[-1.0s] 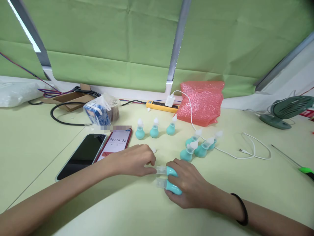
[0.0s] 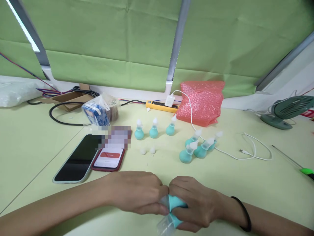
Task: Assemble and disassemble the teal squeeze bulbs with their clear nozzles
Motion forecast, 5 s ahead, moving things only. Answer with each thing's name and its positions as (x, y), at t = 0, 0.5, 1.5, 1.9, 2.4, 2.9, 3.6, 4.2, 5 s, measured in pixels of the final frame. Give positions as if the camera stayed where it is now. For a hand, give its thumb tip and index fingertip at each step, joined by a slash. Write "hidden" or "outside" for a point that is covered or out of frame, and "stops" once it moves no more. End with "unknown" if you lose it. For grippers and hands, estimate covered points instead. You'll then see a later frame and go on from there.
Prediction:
teal squeeze bulb: (177, 203) (174, 186) (174, 185) (175, 197) (174, 174) (169, 163) (172, 163) (173, 165) (176, 143)
teal squeeze bulb: (176, 221) (176, 204) (177, 201) (178, 216) (173, 193) (163, 179) (162, 174) (162, 170) (162, 148)
clear plastic connector: (165, 201) (153, 184) (137, 160) stops
clear plastic connector: (165, 226) (163, 209) (166, 199) (163, 211) (149, 160) (135, 150) hidden hidden hidden
left hand: (164, 218)/(159, 205) (130, 159)/(138, 166) (170, 216)/(158, 201) (166, 228)/(157, 221) (152, 168)/(147, 164) (131, 149)/(133, 149) (165, 177)/(166, 161) (165, 169)/(172, 158) (161, 145)/(168, 140)
right hand: (174, 222)/(186, 214) (170, 210)/(175, 202) (167, 209)/(173, 205) outside/(175, 220) (168, 206)/(165, 192) (164, 182)/(161, 176) (163, 180)/(163, 167) (174, 177)/(164, 167) (181, 144)/(175, 142)

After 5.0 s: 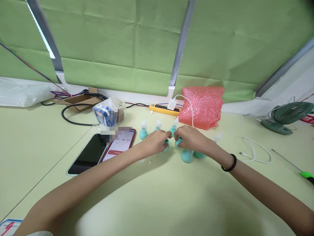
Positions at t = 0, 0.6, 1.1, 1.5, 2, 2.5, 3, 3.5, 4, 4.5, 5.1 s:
teal squeeze bulb: (187, 156) (187, 157) (171, 181) (155, 189) (150, 177) (163, 187) (165, 186) (166, 186) (170, 171) (170, 182) (176, 187)
clear plastic connector: (191, 149) (191, 150) (182, 177) (169, 181) (157, 163) (161, 164) (161, 163) (162, 164) (170, 153) (153, 176) (158, 190)
white nozzle tip: (195, 145) (195, 146) (193, 177) (177, 170) (156, 160) stops
small white valve plug: hidden hidden hidden (165, 177) (155, 162) (158, 166) (157, 165) (156, 164) (153, 162) (150, 160) (150, 160)
left hand: (165, 143)/(171, 138) (168, 142)/(171, 136) (186, 197)/(181, 170) (168, 190)/(164, 194) (160, 170)/(159, 162) (157, 172)/(160, 155) (156, 165)/(160, 165) (155, 165)/(158, 167) (150, 159)/(151, 164) (162, 174)/(153, 182) (163, 174)/(153, 193)
right hand: (182, 142)/(178, 141) (191, 146)/(188, 142) (193, 183)/(190, 177) (170, 161)/(178, 171) (165, 162)/(165, 154) (162, 172)/(160, 174) (162, 167)/(164, 173) (163, 169)/(162, 173) (170, 157)/(169, 162) (158, 185)/(160, 182) (169, 194)/(166, 191)

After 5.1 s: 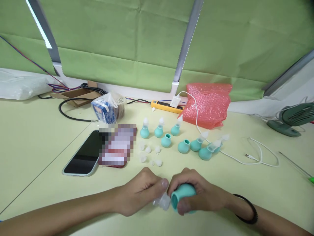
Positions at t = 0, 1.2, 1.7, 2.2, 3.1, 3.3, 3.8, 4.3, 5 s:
teal squeeze bulb: (184, 197) (177, 138) stops
teal squeeze bulb: (195, 146) (195, 146) (197, 147) (205, 139) (160, 187) (162, 188) (163, 192) (176, 195) (173, 192)
clear plastic connector: (163, 202) hidden hidden hidden (150, 144) stops
clear plastic connector: (200, 139) hidden (202, 140) (219, 136) (164, 167) (165, 167) (167, 170) (170, 170) (169, 167)
white nozzle tip: (205, 134) hidden (207, 134) (234, 132) (177, 154) (170, 157) (167, 156) stops
small white valve plug: hidden hidden hidden hidden hidden (161, 166) (164, 171) (167, 171) (166, 168)
left hand: (169, 182)/(156, 203) (171, 155)/(173, 151) (152, 142)/(153, 140) (182, 146)/(177, 132) (165, 172)/(170, 171) (167, 174)/(167, 169) (172, 182)/(161, 179) (164, 172)/(171, 171) (160, 172)/(161, 175)
right hand: (176, 206)/(172, 201) (184, 132)/(185, 131) (202, 134)/(201, 133) (223, 134)/(226, 132) (169, 156)/(174, 164) (169, 160)/(168, 157) (168, 170)/(168, 179) (171, 166)/(169, 178) (169, 167)/(175, 177)

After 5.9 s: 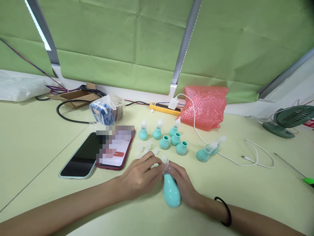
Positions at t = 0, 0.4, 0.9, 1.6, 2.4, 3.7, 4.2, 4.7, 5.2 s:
teal squeeze bulb: (171, 191) (171, 190) (169, 182) (170, 195) (181, 157) stops
teal squeeze bulb: (203, 155) (203, 155) (203, 155) (203, 155) hidden (207, 164) (158, 201) (159, 210) (153, 196)
clear plastic connector: (166, 167) (166, 165) (167, 161) (161, 194) hidden (156, 166) stops
clear plastic connector: (209, 149) (209, 149) (209, 149) (209, 149) hidden (218, 159) (168, 199) (167, 210) (164, 189)
white nozzle tip: (214, 145) (214, 145) (214, 145) (214, 145) (214, 145) (229, 156) (178, 199) (179, 198) hidden
small white valve plug: (163, 167) (163, 167) (150, 164) (150, 163) hidden hidden hidden hidden hidden
left hand: (161, 169)/(165, 170) (158, 167)/(158, 171) (152, 153)/(153, 156) (168, 180)/(151, 196) (158, 173)/(160, 170) (154, 174)/(154, 177) (171, 211)/(174, 191) (166, 210)/(168, 207) (162, 196)/(166, 190)
right hand: (167, 164)/(168, 175) (169, 161)/(171, 173) (169, 163)/(167, 171) (156, 212)/(159, 211) (183, 159)/(181, 157) (224, 158)/(227, 155) (177, 206)/(177, 199) (172, 183)/(178, 197) (167, 163)/(169, 165)

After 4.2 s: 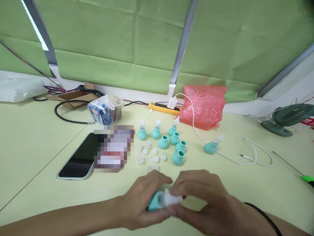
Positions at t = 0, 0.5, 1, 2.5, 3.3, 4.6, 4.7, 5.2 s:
teal squeeze bulb: (155, 201) (157, 210) (151, 195) (178, 203) (181, 207) (192, 191) (195, 177) (179, 191)
clear plastic connector: (165, 199) (165, 210) (161, 188) (166, 172) (168, 174) (170, 167) (174, 159) (169, 165)
small white valve plug: hidden hidden (161, 183) (163, 174) (164, 176) (162, 169) (161, 163) (153, 158)
left hand: (168, 211)/(172, 191) (164, 210)/(166, 207) (160, 196)/(164, 190) (158, 176)/(166, 174) (162, 180)/(169, 181) (161, 166)/(161, 172) (160, 162)/(159, 168) (148, 155)/(150, 157)
right hand: (173, 206)/(174, 199) (169, 183)/(175, 196) (165, 163)/(167, 164) (166, 173)/(166, 181) (168, 175)/(168, 186) (172, 159)/(173, 175) (173, 154)/(176, 170) (168, 170)/(169, 172)

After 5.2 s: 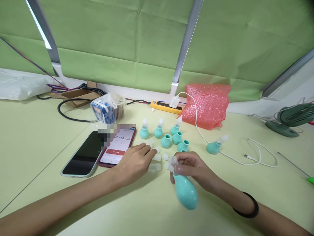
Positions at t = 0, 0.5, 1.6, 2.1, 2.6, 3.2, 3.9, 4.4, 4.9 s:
teal squeeze bulb: (185, 191) (159, 190) (164, 208) (165, 213) (165, 196) (165, 192) (164, 192) (164, 189) (164, 187)
clear plastic connector: (174, 165) (176, 186) (177, 203) (176, 205) (176, 189) (159, 159) stops
left hand: (152, 154)/(154, 155) (163, 197)/(164, 196) (175, 219)/(172, 210) (172, 222)/(167, 208) (171, 202)/(168, 192) (169, 198)/(170, 190) (169, 198)/(171, 189) (169, 195)/(171, 183) (169, 194)/(173, 180)
right hand: (173, 169)/(174, 171) (174, 192)/(173, 188) (171, 188)/(183, 203) (171, 180)/(176, 201) (174, 193)/(184, 195) (171, 166)/(163, 164) (168, 169)/(161, 167) (170, 172)/(165, 173) (172, 197)/(171, 199)

